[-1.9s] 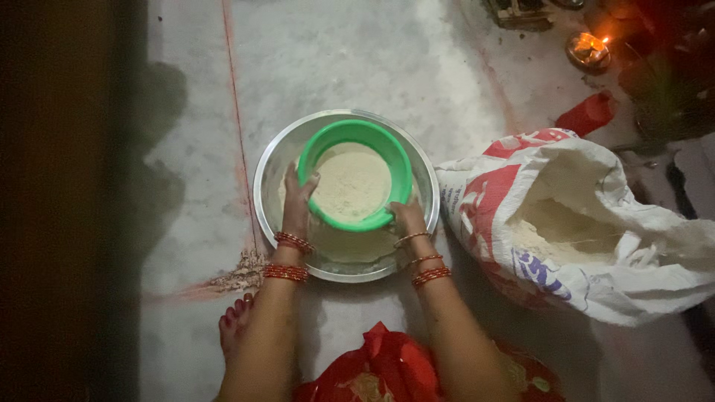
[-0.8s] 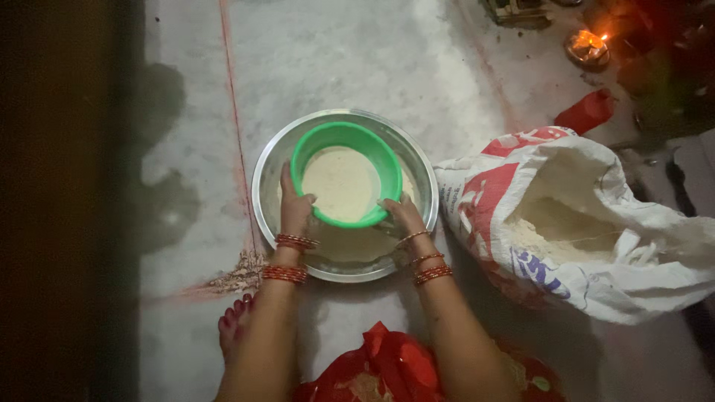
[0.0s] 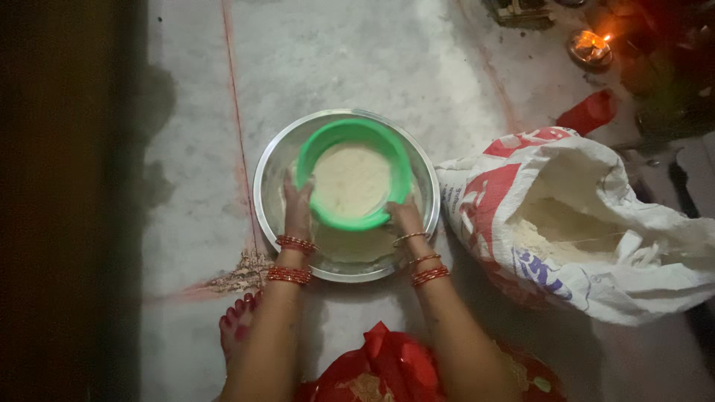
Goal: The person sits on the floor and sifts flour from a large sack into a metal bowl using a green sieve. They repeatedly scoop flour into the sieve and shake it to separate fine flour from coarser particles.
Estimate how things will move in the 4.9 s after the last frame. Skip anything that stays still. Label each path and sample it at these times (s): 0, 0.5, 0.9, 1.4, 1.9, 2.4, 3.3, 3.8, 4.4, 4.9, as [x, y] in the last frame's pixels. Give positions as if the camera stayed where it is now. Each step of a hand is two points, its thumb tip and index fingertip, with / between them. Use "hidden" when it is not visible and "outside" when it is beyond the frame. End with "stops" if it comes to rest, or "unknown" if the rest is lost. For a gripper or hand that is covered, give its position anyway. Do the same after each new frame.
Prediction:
left hand: [311, 178]/[286, 166] [311, 181]/[292, 167] [304, 173]/[276, 168] [303, 169]/[293, 160] [321, 178]/[293, 157] [317, 172]/[292, 156] [314, 167]/[299, 159] [313, 173]/[299, 166] [330, 181]/[293, 165] [322, 177]/[296, 163]
right hand: [385, 201]/[396, 189] [387, 204]/[408, 188] [390, 198]/[404, 187] [390, 200]/[399, 185] [387, 200]/[396, 186] [391, 206]/[397, 192] [391, 212]/[406, 201] [388, 211]/[390, 207] [383, 204]/[382, 197] [389, 208]/[400, 197]

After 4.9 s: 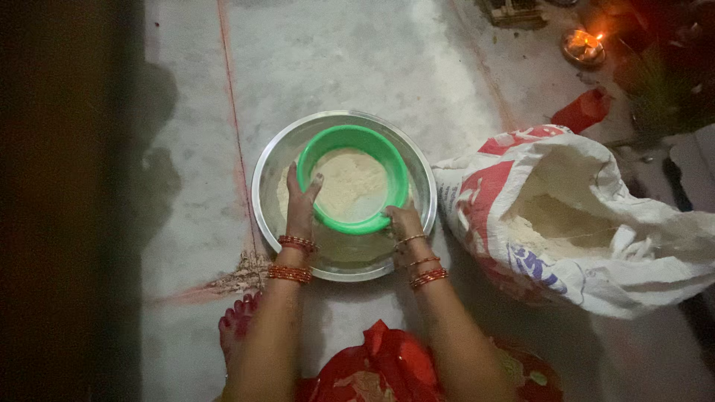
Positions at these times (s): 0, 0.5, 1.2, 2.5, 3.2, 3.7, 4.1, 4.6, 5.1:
left hand: [319, 179]/[294, 165] [306, 178]/[291, 170] [315, 181]/[291, 170] [317, 199]/[291, 155] [308, 178]/[285, 170] [308, 179]/[292, 167] [306, 175]/[286, 168] [302, 178]/[276, 164] [305, 171]/[282, 165]

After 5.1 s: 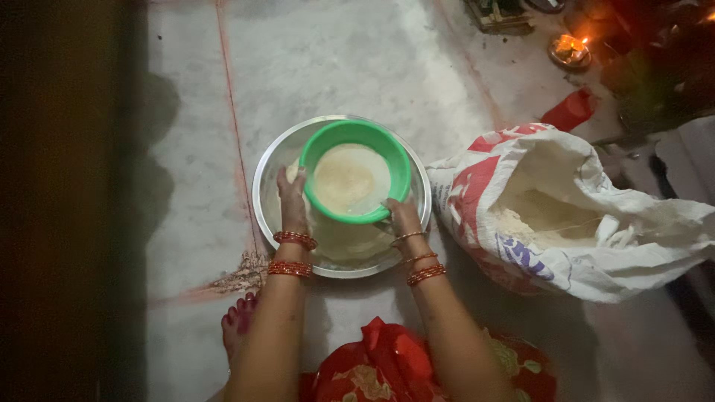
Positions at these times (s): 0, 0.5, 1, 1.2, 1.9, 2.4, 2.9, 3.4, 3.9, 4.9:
green plastic sieve: [354, 172] [354, 175] [354, 174] [353, 172] [373, 154] [378, 109] [383, 107] [389, 98] [378, 66] [277, 93]
left hand: [302, 171]/[280, 167] [307, 176]/[286, 172] [315, 180]/[299, 162] [312, 178]/[298, 159] [325, 142]/[311, 135] [326, 108]/[295, 91] [327, 111]/[311, 70] [327, 94]/[311, 70] [196, 76]/outside [172, 218]/[244, 161]
right hand: [385, 201]/[389, 192] [381, 203]/[382, 201] [387, 202]/[390, 194] [389, 200]/[395, 194] [402, 189]/[406, 181] [411, 153]/[411, 143] [416, 149]/[417, 139] [441, 127]/[437, 126] [444, 88]/[436, 90] [353, 114]/[352, 106]

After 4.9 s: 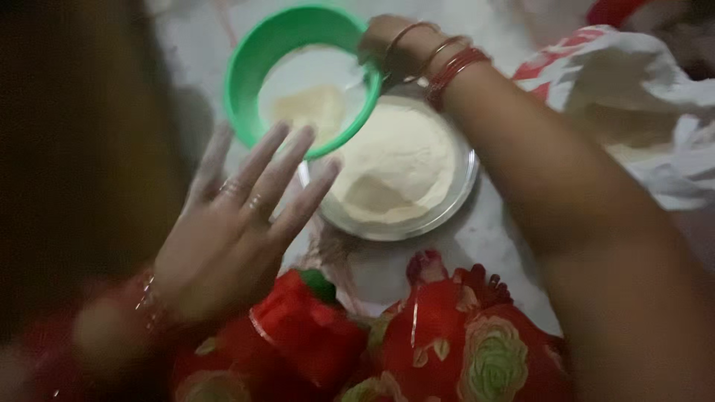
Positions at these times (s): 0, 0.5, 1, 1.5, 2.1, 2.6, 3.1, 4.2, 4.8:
green plastic sieve: [303, 82] [340, 76] [370, 69] [275, 28] outside outside hidden hidden outside
left hand: [272, 228]/[319, 167] [254, 203]/[258, 158] [177, 157]/[167, 106] [162, 177]/[155, 122] [257, 142]/[224, 69] outside unknown
right hand: [380, 80]/[377, 72] [401, 89]/[394, 71] [421, 66]/[419, 65] [330, 4]/[332, 1] outside outside unknown

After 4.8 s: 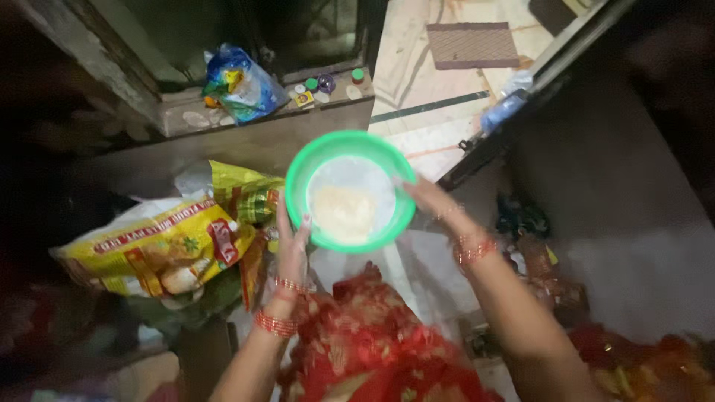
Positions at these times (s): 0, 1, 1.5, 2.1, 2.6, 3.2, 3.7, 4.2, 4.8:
green plastic sieve: [351, 191] [458, 75] [533, 29] outside outside outside outside outside outside
left hand: [307, 214]/[281, 189] [419, 71]/[401, 54] [507, 8]/outside outside outside outside outside outside outside
right hand: [392, 177]/[391, 173] [498, 83]/[499, 90] [571, 49]/[567, 61] outside outside outside outside outside outside

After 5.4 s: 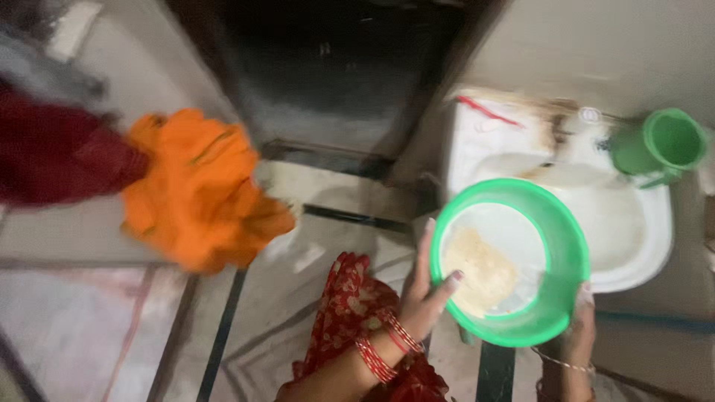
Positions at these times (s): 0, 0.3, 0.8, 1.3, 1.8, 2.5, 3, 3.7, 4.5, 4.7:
green plastic sieve: [511, 262] [353, 277] outside outside outside outside outside outside outside outside
left hand: [461, 275]/[431, 223] [281, 333]/[239, 288] outside outside outside outside outside outside outside outside
right hand: [590, 286]/[566, 271] [438, 255]/[418, 244] [53, 396]/[61, 381] outside outside outside outside outside outside outside

